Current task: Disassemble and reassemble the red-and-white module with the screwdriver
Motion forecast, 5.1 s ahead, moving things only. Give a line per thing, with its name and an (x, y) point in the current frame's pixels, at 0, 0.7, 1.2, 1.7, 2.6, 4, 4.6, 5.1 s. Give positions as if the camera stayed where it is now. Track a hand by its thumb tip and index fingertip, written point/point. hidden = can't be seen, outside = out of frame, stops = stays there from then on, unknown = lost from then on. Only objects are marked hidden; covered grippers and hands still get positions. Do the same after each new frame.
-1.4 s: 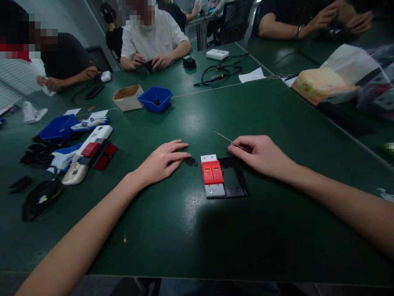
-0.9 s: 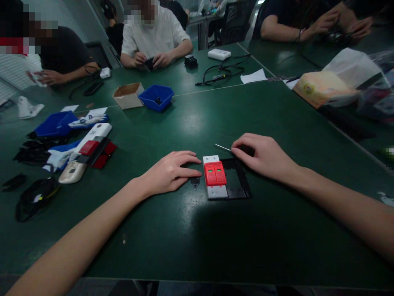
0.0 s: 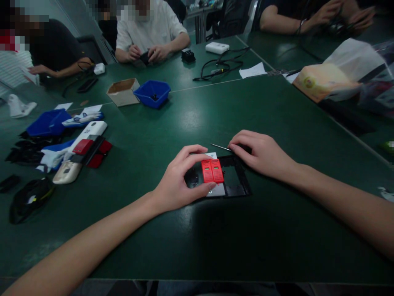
red-and-white module: (212, 173) (212, 174) (213, 177) (213, 179) (218, 187) (212, 174) stops
left hand: (214, 185)/(213, 162) (214, 186)/(213, 162) (214, 191)/(215, 166) (217, 210)/(219, 166) (217, 206)/(223, 159) (217, 205)/(211, 160) (218, 203)/(209, 161) (215, 203)/(207, 159)

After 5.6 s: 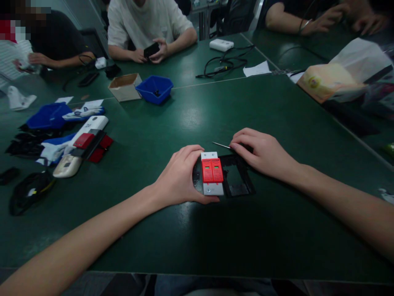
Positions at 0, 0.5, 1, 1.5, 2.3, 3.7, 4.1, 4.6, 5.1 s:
black plastic frame: (237, 176) (237, 176) (234, 157) (241, 158) (233, 163) (211, 175) (213, 176) (211, 174) (215, 176)
left hand: (214, 202)/(208, 157) (215, 199)/(208, 156) (214, 199)/(209, 156) (215, 200)/(208, 158) (214, 201)/(211, 162) (209, 201)/(209, 159) (210, 203)/(208, 157) (212, 203)/(213, 153) (213, 200)/(215, 163)
right hand: (232, 146)/(230, 148) (227, 157)/(229, 156) (235, 140)/(238, 140) (251, 148)/(250, 139) (242, 178)/(229, 179) (215, 202)/(210, 169) (218, 205)/(211, 159) (216, 181)/(213, 160) (217, 185)/(213, 164)

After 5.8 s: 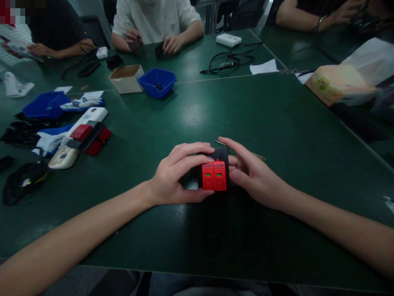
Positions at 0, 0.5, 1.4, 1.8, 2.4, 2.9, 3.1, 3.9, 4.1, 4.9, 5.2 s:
red-and-white module: (214, 175) (211, 150) (209, 143) (204, 148) (192, 143) (199, 150) (198, 151) (207, 149) stops
black plastic frame: (215, 164) (209, 152) (199, 146) (191, 144) (190, 139) (195, 146) (195, 147) (197, 142) stops
small black bracket: (194, 173) (194, 173) (194, 173) (194, 173) (194, 173) (201, 180) (204, 182) (208, 169) (208, 169) (213, 174) (211, 170)
left hand: (213, 194)/(217, 163) (204, 168)/(200, 142) (202, 163)/(197, 136) (195, 159)/(197, 132) (197, 148)/(188, 133) (208, 160)/(198, 138) (207, 160)/(198, 138) (212, 178)/(202, 134) (212, 175)/(202, 134) (212, 177)/(204, 133) (209, 175)/(201, 131)
right hand: (224, 177)/(213, 139) (225, 168)/(218, 134) (222, 171)/(215, 137) (216, 170)/(200, 159) (205, 194)/(196, 186) (213, 189)/(204, 188) (211, 184)/(209, 180) (216, 169)/(212, 169) (217, 169)/(212, 169) (218, 173)/(209, 173) (218, 172)/(209, 171)

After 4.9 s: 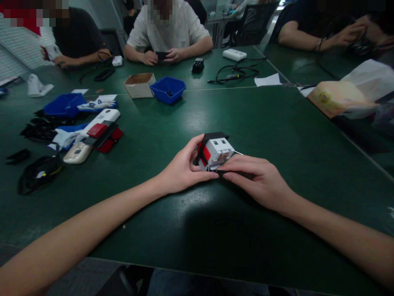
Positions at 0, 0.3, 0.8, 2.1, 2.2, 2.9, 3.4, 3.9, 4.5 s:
small black bracket: (220, 173) (218, 169) (218, 170) (218, 168) (217, 167) (218, 165) stops
left hand: (219, 177)/(212, 136) (216, 174)/(209, 134) (216, 176)/(211, 134) (216, 173)/(212, 136) (215, 172)/(210, 137) (216, 171)/(209, 137) (216, 170)/(210, 137) (222, 169)/(210, 140) (221, 171)/(210, 141)
right hand: (224, 174)/(215, 173) (224, 172)/(216, 171) (225, 171)/(217, 170) (223, 169)/(217, 170) (223, 169)/(219, 169) (227, 168)/(222, 167) (225, 167)/(222, 164) (224, 165)/(220, 161) (225, 170)/(218, 172)

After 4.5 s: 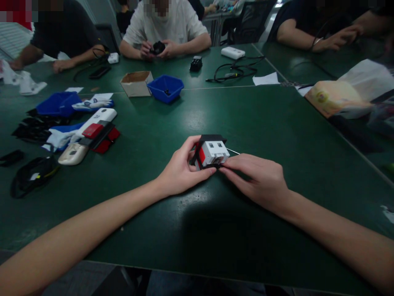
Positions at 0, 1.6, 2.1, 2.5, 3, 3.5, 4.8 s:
red-and-white module: (213, 154) (200, 147) (200, 147) (200, 148) (202, 148) (204, 150) (205, 150)
black plastic frame: (203, 144) (189, 141) (189, 141) (189, 141) (190, 143) stops
screwdriver: (235, 152) hidden (247, 167) (249, 170) (252, 174) (257, 172) (255, 177)
small black bracket: (214, 166) (202, 150) (203, 149) (203, 150) (205, 153) (206, 155) (207, 156)
left hand: (220, 172)/(209, 142) (208, 151)/(199, 140) (209, 152)/(199, 139) (210, 153)/(198, 140) (212, 156)/(199, 140) (213, 158)/(201, 141) (213, 160)/(202, 140)

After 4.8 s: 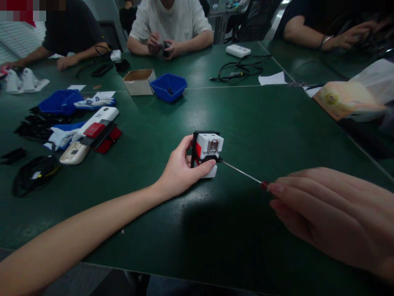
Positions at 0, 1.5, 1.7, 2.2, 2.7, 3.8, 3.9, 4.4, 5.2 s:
screwdriver: (263, 184) (264, 191) (263, 191) (265, 197) (245, 196) (245, 201) stops
right hand: (272, 193)/(264, 194) (273, 197)/(266, 202) (270, 198)/(266, 206) (274, 213)/(264, 217) (257, 211)/(245, 209) (255, 220)/(242, 222) (257, 221)/(242, 223) (250, 220)/(244, 226) (250, 214)/(238, 214)

